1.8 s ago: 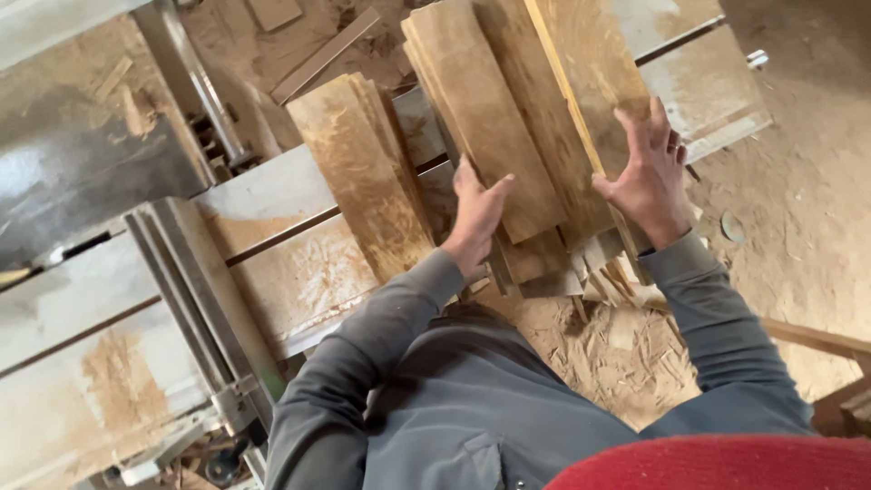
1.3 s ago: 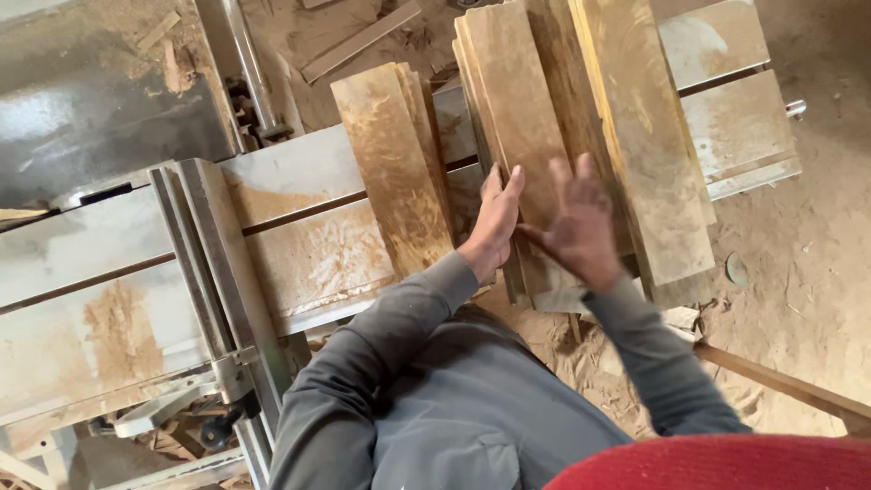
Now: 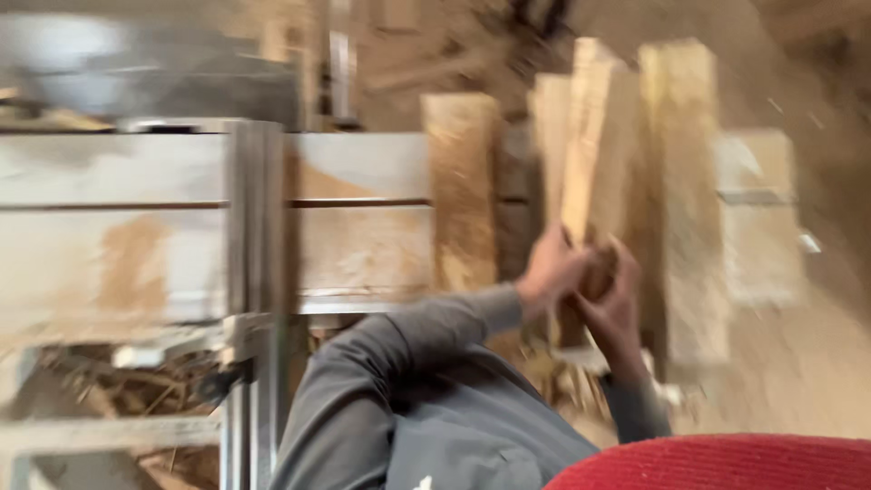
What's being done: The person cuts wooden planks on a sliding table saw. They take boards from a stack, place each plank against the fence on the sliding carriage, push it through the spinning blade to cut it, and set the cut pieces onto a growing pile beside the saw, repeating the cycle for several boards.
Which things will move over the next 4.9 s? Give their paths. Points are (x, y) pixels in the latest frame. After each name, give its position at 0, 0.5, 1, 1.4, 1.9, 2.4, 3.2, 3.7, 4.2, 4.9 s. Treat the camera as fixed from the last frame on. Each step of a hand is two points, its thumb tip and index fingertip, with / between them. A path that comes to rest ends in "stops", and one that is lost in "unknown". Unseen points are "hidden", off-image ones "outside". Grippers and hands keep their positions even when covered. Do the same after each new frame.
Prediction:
bundle of tan wooden planks: (593, 170) (112, 134) (123, 282) (233, 256) (223, 274) (224, 274) (236, 266) (254, 238) (253, 222) (254, 232)
small wedge-shaped wood offcut: (71, 121) (71, 121) (71, 121) (71, 121) (80, 120) (98, 91) hidden hidden hidden hidden
left hand: (596, 244)/(579, 235) (82, 295)/outside (103, 342)/(92, 307) (210, 301)/(197, 270) (176, 343)/(175, 324) (174, 393)/(170, 384) (205, 390)/(185, 366) (233, 358)/(208, 342) (236, 347)/(205, 332) (223, 346)/(194, 329)
right hand: (562, 292)/(613, 240) (421, 248)/(411, 211) (186, 373)/(160, 341) (217, 212)/(221, 208) (128, 130)/(130, 116) (135, 85)/(141, 81) (176, 33)/(175, 21) (232, 265)/(211, 252) (225, 257)/(206, 242) (234, 256)/(217, 232)

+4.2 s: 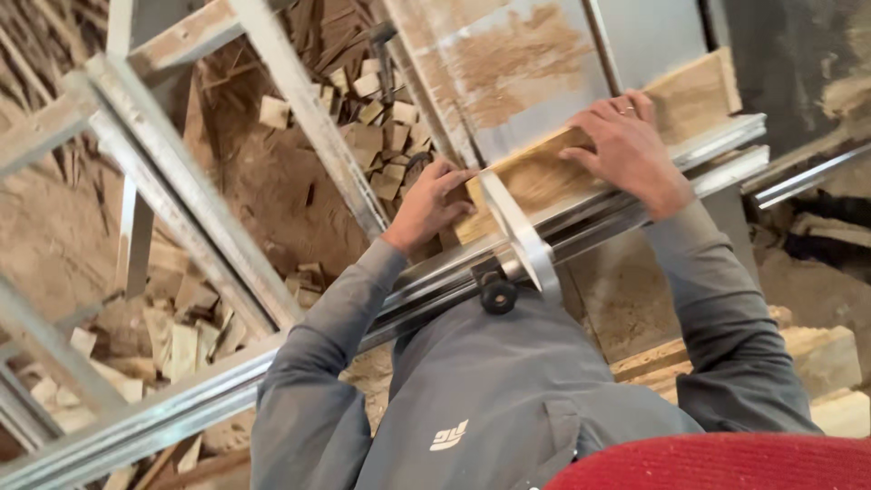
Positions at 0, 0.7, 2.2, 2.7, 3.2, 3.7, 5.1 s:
bundle of tan wooden planks: (599, 150) (587, 154) (571, 139) (560, 133) (554, 133) stops
left hand: (473, 212)/(474, 172) (473, 203)/(482, 170) (438, 189)/(453, 182) (435, 175)/(442, 164) (442, 169)/(450, 156) (445, 163)/(452, 147) (457, 162)/(464, 142)
right hand: (564, 155)/(573, 125) (563, 157)/(580, 122) (545, 148)/(569, 116) (543, 146)/(568, 116) (542, 145)/(567, 111) stops

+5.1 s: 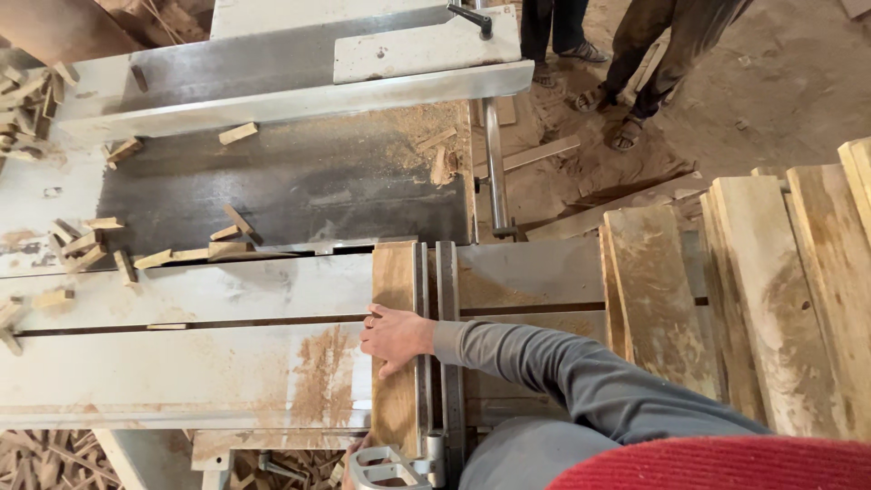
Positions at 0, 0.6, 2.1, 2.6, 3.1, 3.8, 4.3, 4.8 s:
bundle of tan wooden planks: (396, 351) (395, 348) (396, 346) (399, 345) (399, 343) (401, 337) (381, 344) (350, 331)
left hand: (390, 433)/(378, 419) (389, 427)/(377, 412) (345, 422)/(344, 412) (380, 389)/(376, 371) (381, 386)/(378, 372) (397, 365)/(382, 357) (386, 364)/(366, 357) (353, 355)/(342, 350)
right hand: (384, 378)/(375, 347) (384, 377)/(375, 347) (385, 377)/(376, 346) (387, 373)/(372, 352) (386, 397)/(385, 374) (412, 415)/(411, 399) (387, 409)/(391, 401) (358, 392)/(363, 392)

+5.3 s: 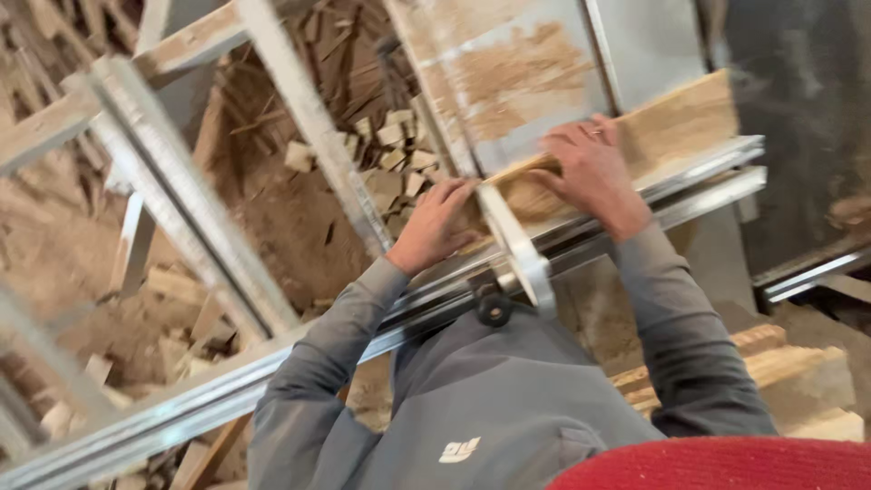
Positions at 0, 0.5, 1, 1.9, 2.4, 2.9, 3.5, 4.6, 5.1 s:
bundle of tan wooden planks: (606, 152) (592, 164) (611, 162) (592, 165) (591, 165) (590, 165) (594, 163) (590, 158) (587, 159)
sliding saw carriage with fence: (653, 201) (653, 201) (653, 201) (653, 201) (653, 201) (653, 201) (653, 201) (620, 204) (624, 201)
left hand: (473, 234)/(474, 185) (454, 217)/(472, 183) (450, 230)/(466, 189) (445, 228)/(466, 187) (443, 219)/(466, 186) (447, 212)/(467, 187) (453, 208)/(474, 179) (567, 152)/(569, 133) (565, 152)/(560, 131)
right hand: (532, 177)/(545, 149) (521, 177)/(538, 159) (523, 184)/(535, 165) (520, 183)/(533, 164) (521, 182)/(531, 159) (522, 180)/(533, 158) (524, 179)/(535, 160) (546, 218)/(555, 213) (550, 221)/(555, 215)

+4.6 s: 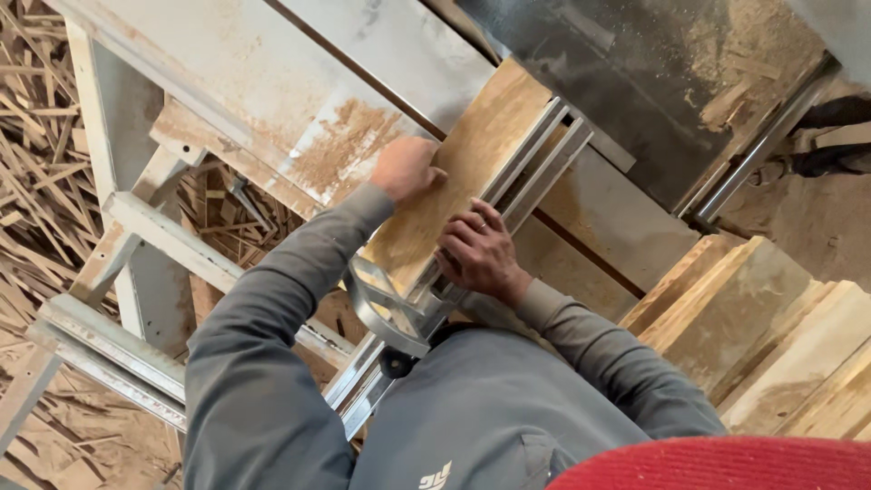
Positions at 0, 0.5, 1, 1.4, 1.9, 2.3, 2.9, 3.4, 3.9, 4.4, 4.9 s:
bundle of tan wooden planks: (456, 177) (453, 179) (449, 176) (449, 173) (445, 172) (447, 174) (447, 178) (448, 175) (667, 35) (484, 126) (476, 153)
left hand: (443, 178)/(438, 161) (440, 179)/(429, 165) (437, 170)/(423, 158) (434, 161)/(420, 149) (433, 159)/(414, 150) (436, 158)/(421, 148) (441, 160)/(428, 145) (451, 166)/(443, 132) (561, 48)/outside (414, 185)/(424, 153) (414, 209)/(393, 208)
right hand: (437, 249)/(441, 241) (441, 250)/(441, 243) (442, 245)/(441, 238) (441, 244)/(443, 236) (443, 244)/(445, 236) (450, 221)/(454, 213) (505, 86)/(524, 72) (503, 93)/(515, 77) (717, 43)/outside (433, 210)/(437, 176) (543, 60)/(561, 25)

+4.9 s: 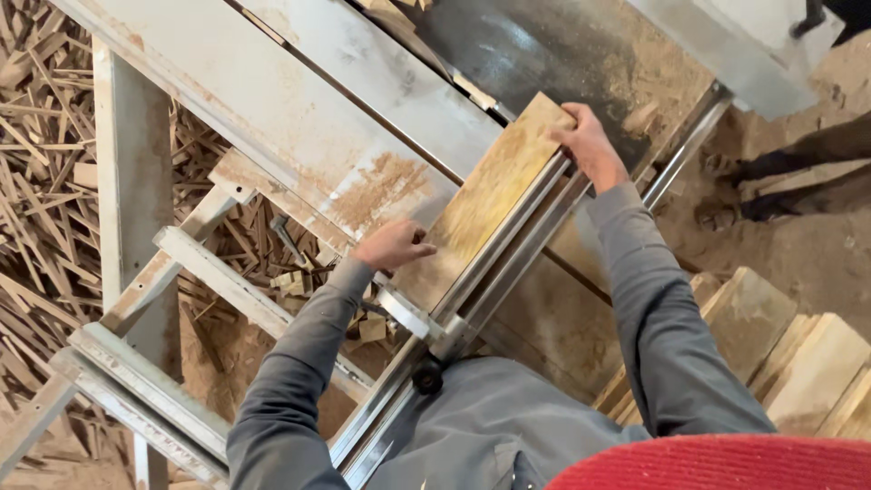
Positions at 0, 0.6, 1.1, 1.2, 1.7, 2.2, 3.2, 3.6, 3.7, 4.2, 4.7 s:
bundle of tan wooden planks: (487, 204) (485, 214) (491, 209) (496, 203) (495, 206) (501, 201) (488, 201) (482, 201) (475, 211) (460, 214) (464, 217)
left hand: (432, 253)/(412, 253) (431, 261)/(423, 248) (437, 245)/(429, 246) (445, 243)/(438, 240) (450, 254)/(441, 235) (456, 251)/(446, 230) (444, 257)/(428, 231) (436, 250)/(420, 225) (432, 246)/(418, 220) (427, 235)/(412, 207) (437, 242)/(429, 212)
right hand: (543, 130)/(556, 105) (509, 120)/(514, 107) (543, 76)/(563, 58) (545, 109)/(558, 94) (551, 126)/(567, 124) (500, 212)/(515, 172) (455, 275)/(467, 269) (455, 269)/(467, 266) (454, 269)/(466, 266) (452, 265)/(460, 262) (563, 192)/(558, 192)

